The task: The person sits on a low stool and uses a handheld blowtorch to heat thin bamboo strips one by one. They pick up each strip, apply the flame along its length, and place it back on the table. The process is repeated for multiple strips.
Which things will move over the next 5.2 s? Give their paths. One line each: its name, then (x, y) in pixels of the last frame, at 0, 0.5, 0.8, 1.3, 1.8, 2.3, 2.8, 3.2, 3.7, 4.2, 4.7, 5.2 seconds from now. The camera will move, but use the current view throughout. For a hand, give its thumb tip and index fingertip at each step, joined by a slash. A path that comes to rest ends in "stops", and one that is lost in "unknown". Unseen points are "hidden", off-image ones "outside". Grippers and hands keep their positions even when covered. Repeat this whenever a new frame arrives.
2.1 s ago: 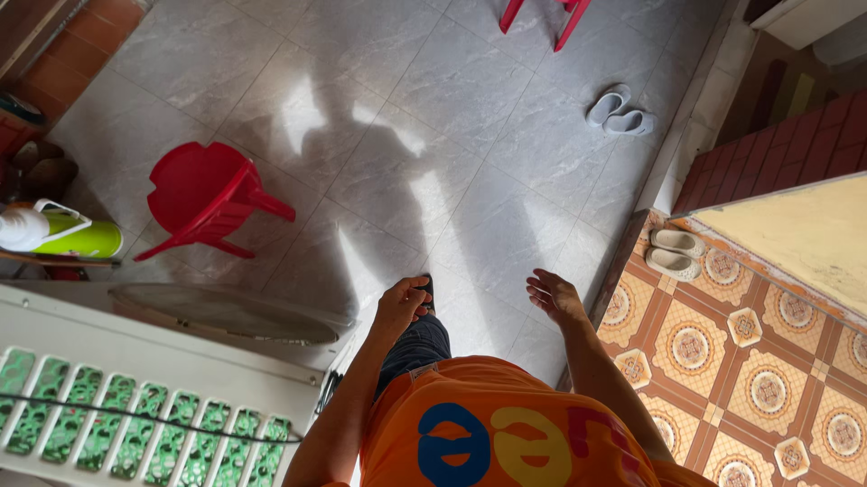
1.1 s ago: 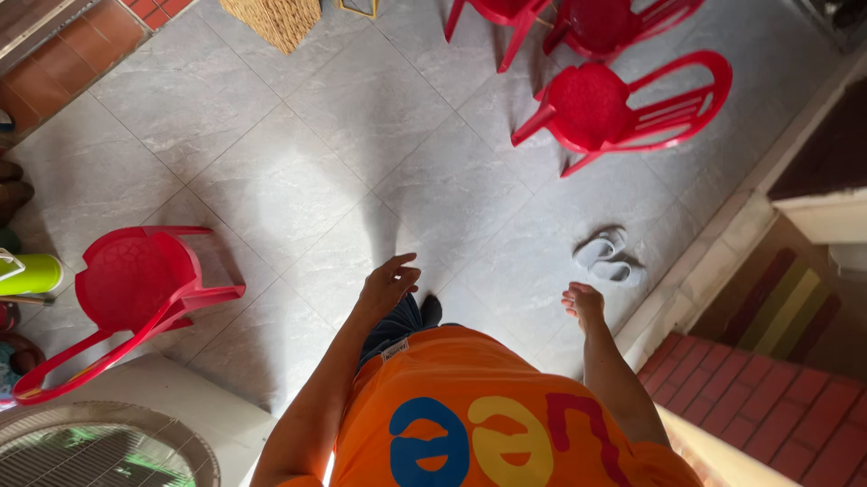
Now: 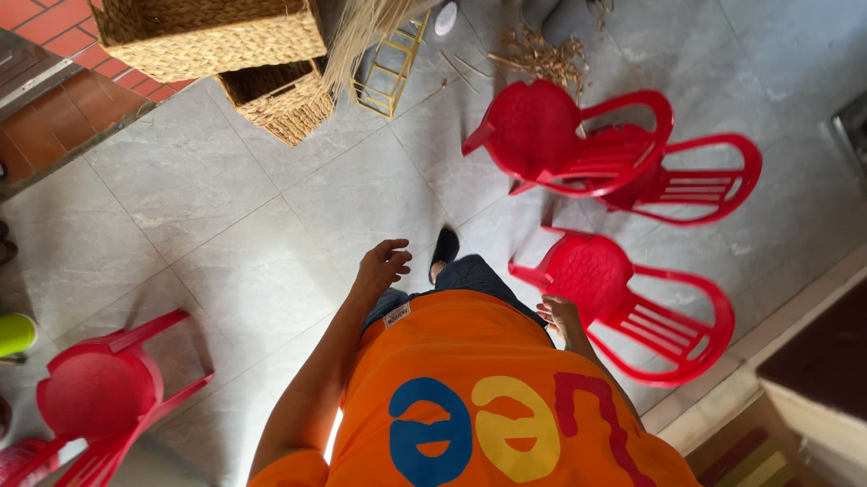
blowtorch with green and white gas canister: hidden outside outside outside outside outside outside (438, 18) (461, 29) (474, 27) (477, 30) (473, 35)
left hand: (404, 253)/(407, 242) (411, 185)/(412, 179) (396, 127)/(392, 122) (398, 122)/(391, 122) (397, 137)/(385, 133) (402, 150)/(394, 143) (403, 153)/(400, 146) (394, 123)/(383, 117) (479, 23)/(429, 11) (490, 26)/(443, 15) (492, 27)/(440, 20) (487, 36)/(436, 26)
right hand: (537, 292)/(535, 288) (534, 122)/(529, 120) (493, 81)/(488, 82) (435, 17)/(431, 25) outside outside outside (446, 38)/outside (475, 55)/(453, 8) (490, 22)/outside (486, 20)/outside (483, 29)/(484, 1)

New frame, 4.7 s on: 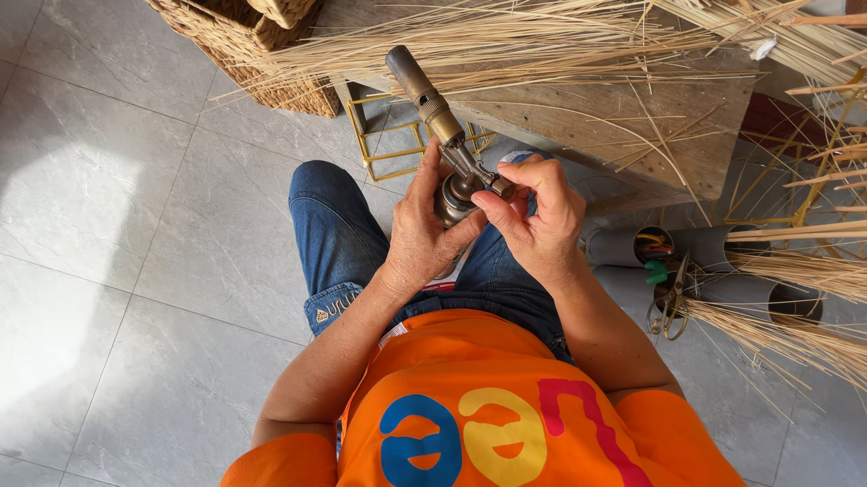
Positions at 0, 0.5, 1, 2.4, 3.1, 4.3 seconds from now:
blowtorch with green and white gas canister: (459, 195) (447, 193) (430, 177) (428, 165) (433, 178) (428, 154)
left hand: (488, 213)/(435, 135) (474, 215)/(423, 135) (454, 204)/(411, 128) (455, 196)/(412, 120) (452, 202)/(418, 128) (448, 187)/(426, 122)
right hand: (475, 195)/(509, 172) (462, 202)/(490, 171) (445, 190)/(466, 157) (442, 182)/(462, 149) (465, 182)/(476, 134) unknown

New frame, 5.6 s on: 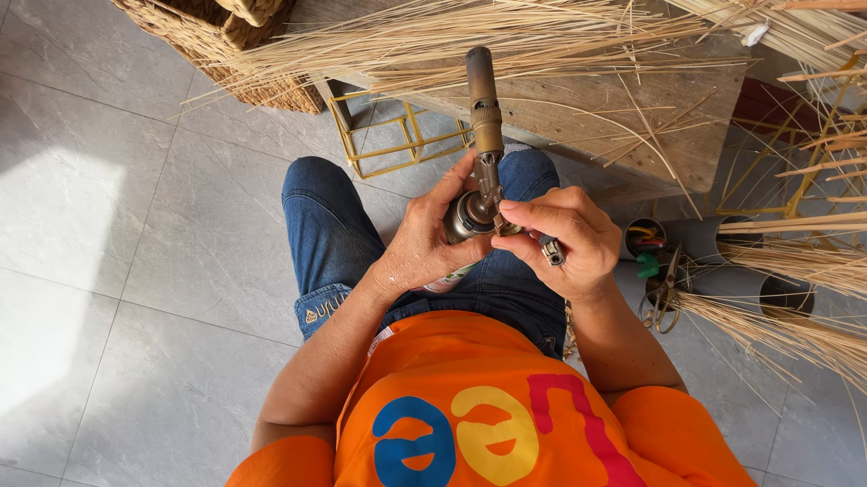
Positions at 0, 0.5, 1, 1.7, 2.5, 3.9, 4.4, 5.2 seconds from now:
blowtorch with green and white gas canister: (474, 212) (472, 212) (473, 213) (467, 219) (458, 254) (457, 259) (451, 257) (455, 268)
red lighter: (551, 250) (550, 252) (547, 254) (572, 223) (501, 144) (496, 142) (499, 150) (508, 148)
left hand: (488, 240)/(476, 148) (485, 240)/(474, 148) (488, 241)/(475, 150) (480, 248)/(474, 158) (459, 283)/(475, 199) (458, 289)/(470, 202) (455, 287)/(469, 201) (459, 303)/(479, 214)
right hand: (491, 241)/(512, 207) (491, 241)/(509, 209) (495, 242)/(505, 214) (528, 250)/(537, 177) (510, 104)/(480, 130) (511, 107)/(467, 124) (514, 116)/(486, 129) (517, 111)/(489, 139)

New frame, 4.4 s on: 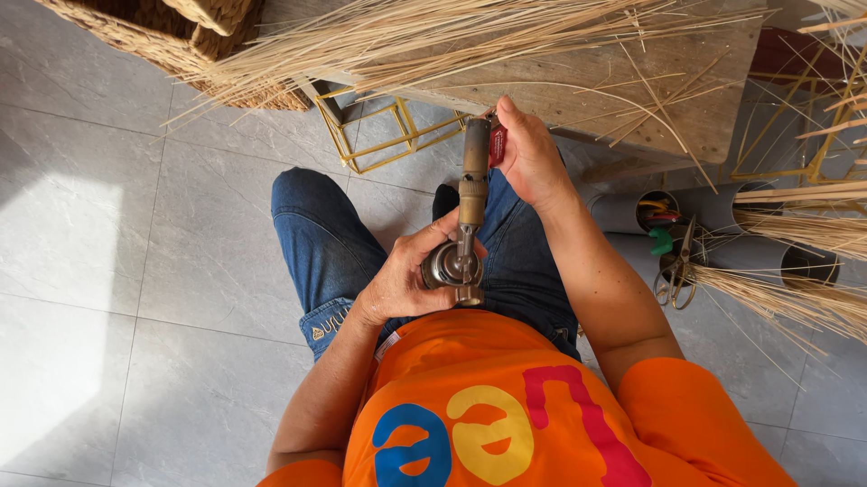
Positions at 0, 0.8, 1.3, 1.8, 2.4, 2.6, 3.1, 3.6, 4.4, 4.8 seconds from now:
blowtorch with green and white gas canister: (455, 264) (460, 276) (459, 278) (455, 276) (453, 282) (452, 280) (438, 258) (414, 234) (470, 259) (471, 271)
red lighter: (497, 142) (506, 142) (500, 140) (501, 148) (503, 151) (497, 156) (484, 78) hidden hidden hidden
left hand: (462, 294)/(469, 204) (467, 311)/(481, 219) (472, 314)/(479, 220) (467, 314)/(475, 218) (465, 327)/(478, 229) (466, 324)/(478, 227) (453, 295)/(459, 212) (435, 266)/(427, 186) (479, 283)/(479, 199) (493, 297)/(483, 209)
right hand: (510, 105)/(481, 121) (513, 103)/(485, 134) (512, 105)/(481, 138) (513, 112)/(484, 137) (513, 109)/(486, 135) (508, 120)/(472, 139) (487, 64)/(484, 57) unknown

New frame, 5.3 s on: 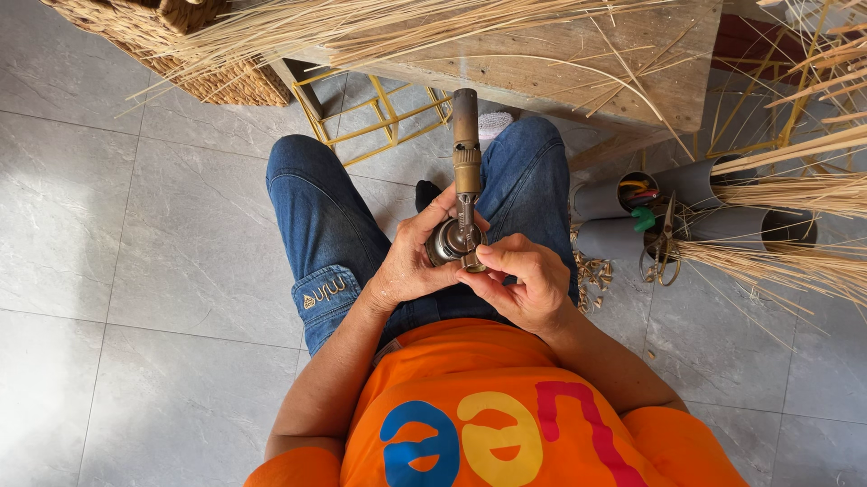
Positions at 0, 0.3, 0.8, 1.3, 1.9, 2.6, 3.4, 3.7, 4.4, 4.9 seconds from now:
blowtorch with green and white gas canister: (458, 239) (457, 240) (457, 241) (456, 240) (456, 242) (453, 239) (459, 242) (458, 242) (456, 229) (488, 194)
left hand: (481, 274)/(465, 178) (482, 277)/(465, 180) (480, 275)/(463, 179) (480, 275)/(464, 179) (479, 276)/(463, 181) (468, 268)/(459, 181) (469, 272)/(468, 184) (465, 269)/(463, 182) (468, 260)/(461, 173) (495, 221)/(489, 139)
right hand: (461, 276)/(489, 252) (458, 277)/(488, 255) (457, 278)/(489, 254) (457, 278)/(487, 254) (456, 278)/(487, 255) (476, 289)/(512, 223) (470, 278)/(473, 255) (468, 278)/(472, 255) (482, 263)/(508, 183) (485, 250)/(503, 154)

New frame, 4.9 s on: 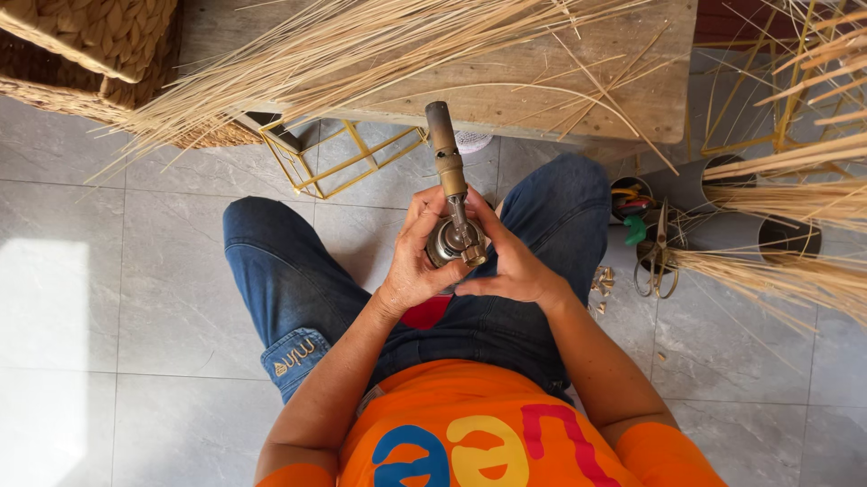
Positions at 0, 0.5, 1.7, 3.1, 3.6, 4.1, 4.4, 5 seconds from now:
blowtorch with green and white gas canister: (457, 237) (480, 214) (513, 213) (479, 286) (502, 277) (534, 259) (497, 289) (523, 265)
thin bamboo strip: hidden hidden hidden (410, 96) (421, 115) (424, 125) (419, 125) (413, 123)
left hand: (467, 264)/(449, 185) (481, 244)/(451, 150) (382, 68)/(380, 60) (342, 194)/(339, 180) (328, 232)/(327, 218) (320, 251)/(319, 239) stops
right hand: (460, 293)/(471, 192) (477, 259)/(486, 181) (503, 254)/(513, 184) (485, 325)/(470, 257) (498, 317)/(494, 245) (520, 302)/(532, 225) (498, 328)/(488, 259) (516, 308)/(516, 232)

